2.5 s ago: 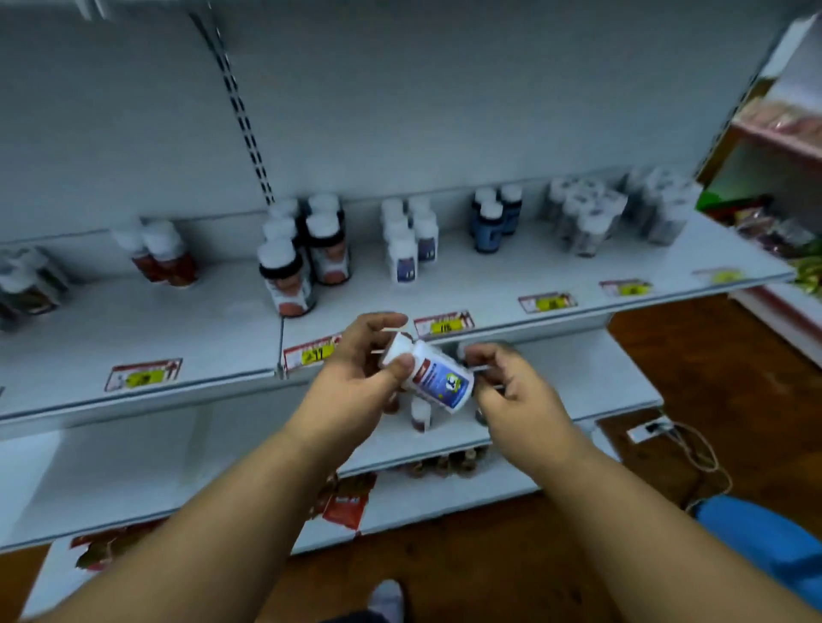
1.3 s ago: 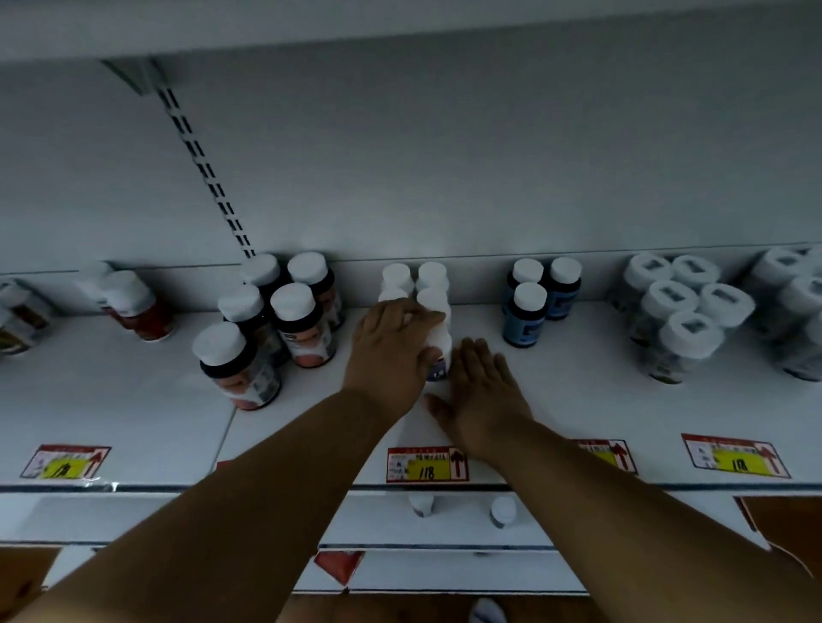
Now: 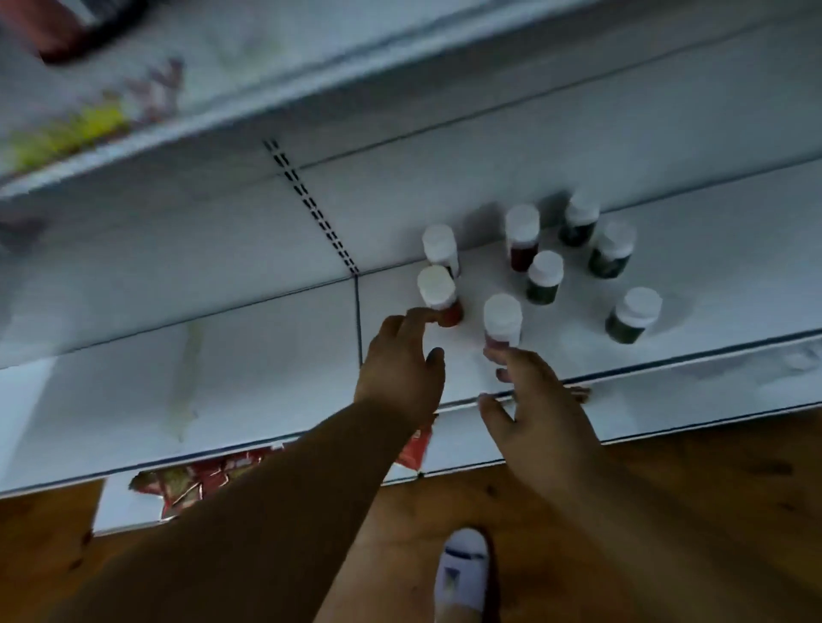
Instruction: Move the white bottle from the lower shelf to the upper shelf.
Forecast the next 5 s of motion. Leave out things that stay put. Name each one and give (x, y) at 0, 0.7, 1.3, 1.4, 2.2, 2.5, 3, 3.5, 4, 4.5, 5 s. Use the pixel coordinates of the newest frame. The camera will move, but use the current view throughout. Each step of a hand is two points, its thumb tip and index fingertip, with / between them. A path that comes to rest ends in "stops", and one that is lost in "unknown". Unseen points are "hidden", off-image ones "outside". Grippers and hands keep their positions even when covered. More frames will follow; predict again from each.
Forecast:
white bottle with red label: (439, 295) (429, 355) hidden hidden outside outside outside outside stops
left hand: (441, 347)/(437, 308) (406, 343)/(381, 308) unknown

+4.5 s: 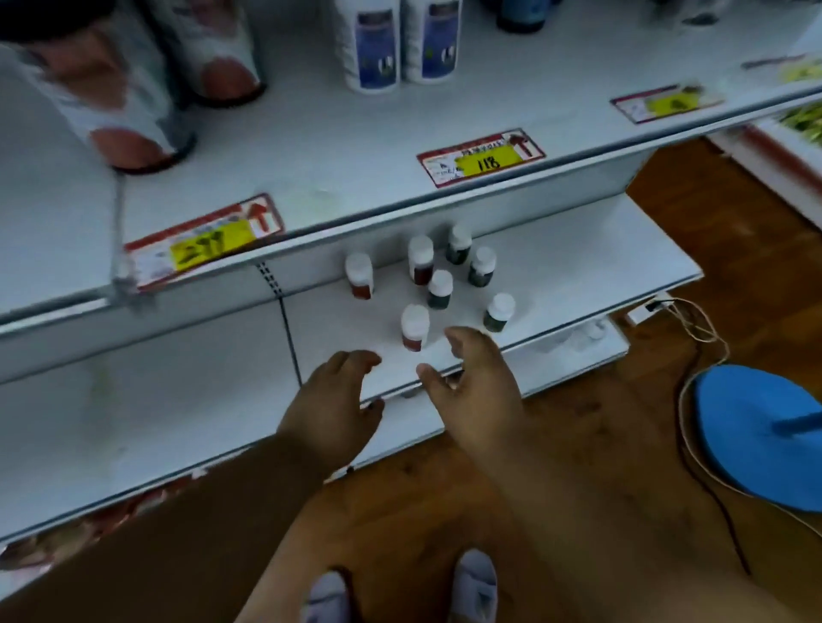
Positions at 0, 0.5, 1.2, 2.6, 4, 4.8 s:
white bottle with red label: (414, 328) (416, 323) (471, 433) outside hidden hidden
white bottle with red label: (360, 275) (360, 275) (360, 275) (360, 275) (360, 275) (362, 354)
left hand: (385, 399)/(378, 352) (390, 369)/(381, 334) outside/(333, 412) outside (342, 373)/(323, 340) (304, 387)/(307, 355)
right hand: (419, 365)/(442, 328) (399, 333)/(421, 311) (512, 356)/(406, 358) outside (360, 362)/(374, 334) (357, 349)/(352, 346)

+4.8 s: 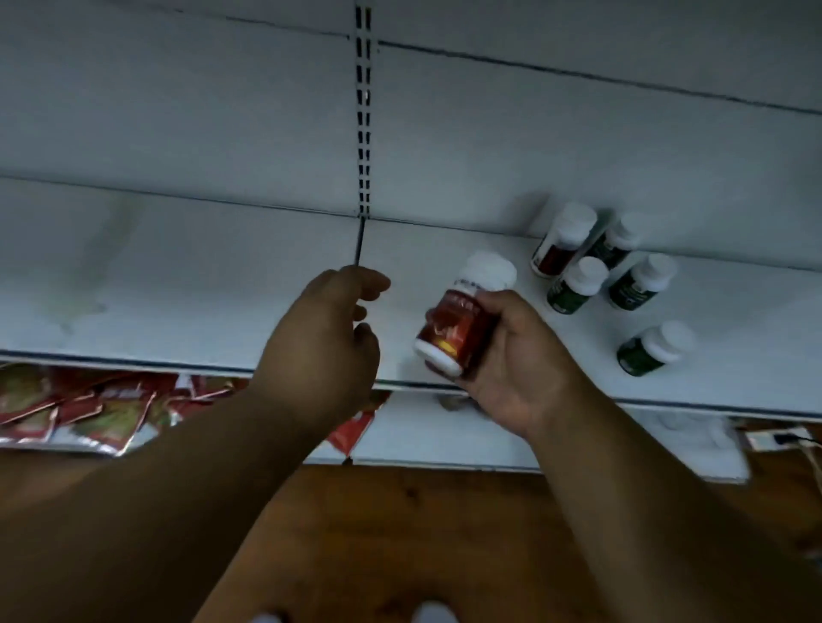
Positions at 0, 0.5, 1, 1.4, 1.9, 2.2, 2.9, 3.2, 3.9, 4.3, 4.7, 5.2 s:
white bottle with green label: (655, 348) (655, 348) (655, 348) (655, 348) (655, 348) (655, 348) (655, 348) (655, 348) (741, 376) hidden hidden hidden

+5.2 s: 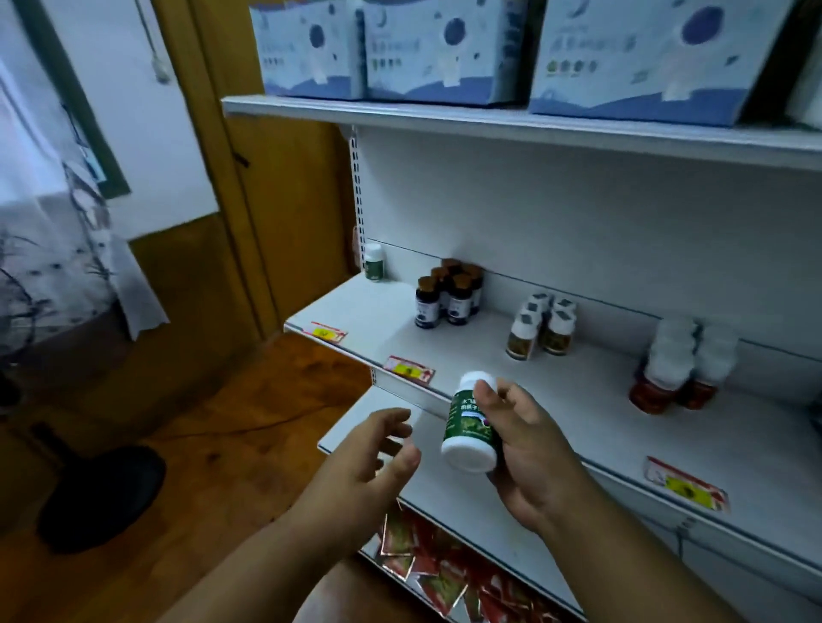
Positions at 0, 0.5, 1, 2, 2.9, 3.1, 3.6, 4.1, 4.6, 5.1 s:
white bottle with green label: (473, 421) (366, 293) (390, 270) stops
white bottle with green label: outside outside outside outside outside outside outside outside outside (356, 395)
left hand: (421, 439)/(416, 405) (356, 303)/(345, 277) (363, 288)/(366, 270) (379, 367)/(404, 341) outside outside outside outside outside (295, 434)/(312, 377)
right hand: (477, 386)/(467, 385) (356, 278)/(371, 263) (379, 269)/(391, 257) (394, 353)/(418, 344) outside outside outside outside outside (364, 347)/(366, 357)

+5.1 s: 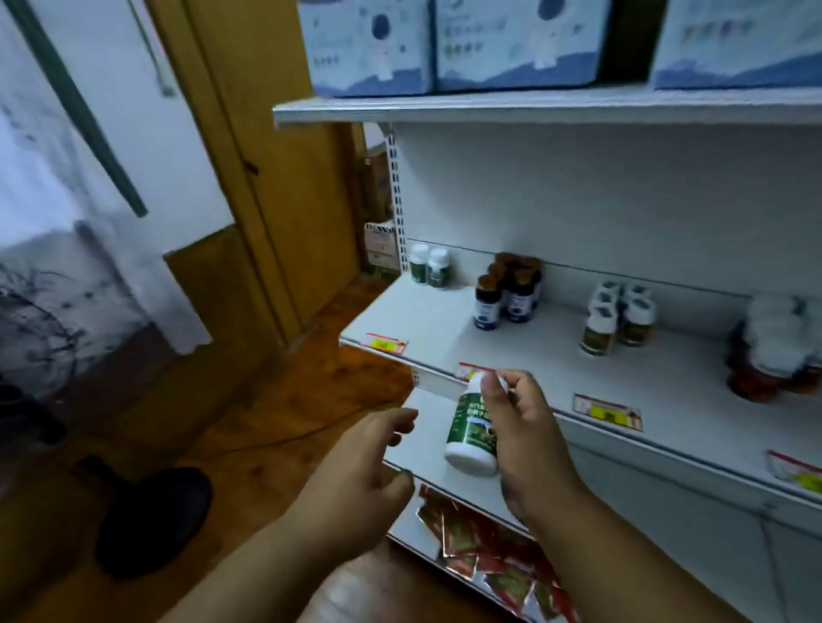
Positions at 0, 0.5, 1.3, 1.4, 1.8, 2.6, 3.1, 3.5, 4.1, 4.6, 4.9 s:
white bottle with green label: (477, 423) (398, 303) (413, 278) stops
left hand: (410, 469)/(418, 405) (364, 314)/(366, 284) (404, 289)/(407, 267) (403, 289)/(407, 269) (390, 296)/(390, 272) outside outside outside outside outside outside
right hand: (485, 371)/(481, 379) (393, 275)/(392, 271) (395, 271)/(406, 260) (394, 270)/(406, 259) (396, 286)/(415, 277) outside outside outside outside outside outside

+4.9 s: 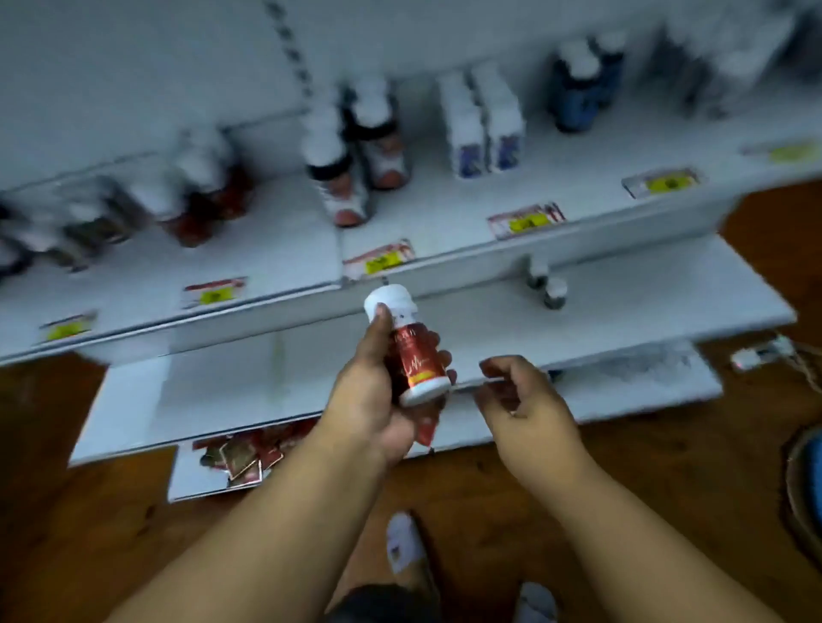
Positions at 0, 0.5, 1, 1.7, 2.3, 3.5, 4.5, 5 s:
white bottle with red label: (407, 346) outside (71, 243) (190, 210) (199, 212) stops
white bottle with green label: (555, 293) (555, 293) (555, 293) (555, 293) (555, 293) (555, 293) (616, 337) (303, 307)
left hand: (389, 305)/(438, 330) outside (61, 229)/(62, 215) (188, 222)/(171, 173) (151, 228)/(121, 166) (542, 318)/(545, 288) (590, 320)/(574, 309) (222, 364)/(244, 320)
right hand: (477, 386)/(476, 364) (57, 351)/(39, 336) (148, 260)/(149, 233) (158, 257)/(232, 204) (184, 267)/(235, 213) (580, 315)/(605, 296) (630, 321)/(610, 318) (273, 291)/(283, 264)

